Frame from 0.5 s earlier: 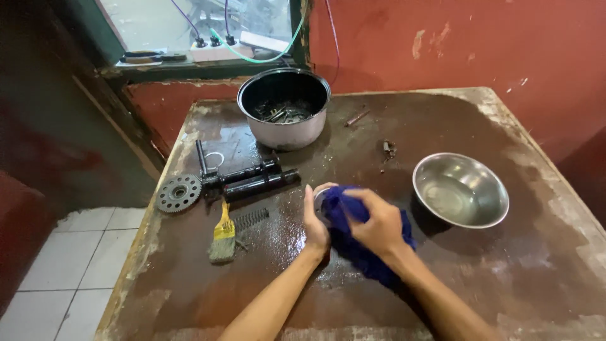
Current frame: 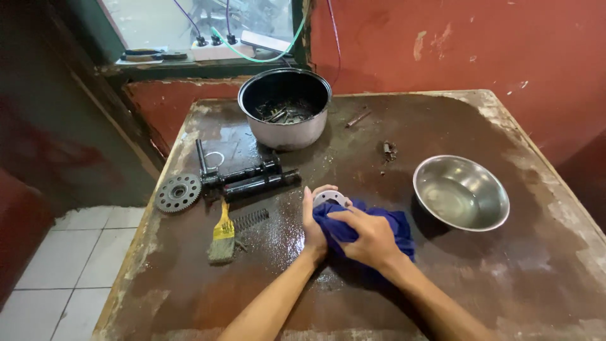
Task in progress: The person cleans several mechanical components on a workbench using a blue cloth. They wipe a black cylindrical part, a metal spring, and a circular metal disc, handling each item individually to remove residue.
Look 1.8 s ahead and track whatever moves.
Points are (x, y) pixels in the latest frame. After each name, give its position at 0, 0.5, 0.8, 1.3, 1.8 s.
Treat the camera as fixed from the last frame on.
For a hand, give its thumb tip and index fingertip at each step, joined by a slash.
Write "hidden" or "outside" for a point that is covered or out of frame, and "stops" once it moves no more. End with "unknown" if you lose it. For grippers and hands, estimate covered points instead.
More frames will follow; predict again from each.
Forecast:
left hand: (305, 189)/(334, 189) (305, 187)/(336, 183) (307, 187)/(340, 180) stops
right hand: (341, 226)/(338, 207) (343, 210)/(347, 194) (345, 206)/(348, 192) (340, 221)/(336, 202) (343, 210)/(344, 196)

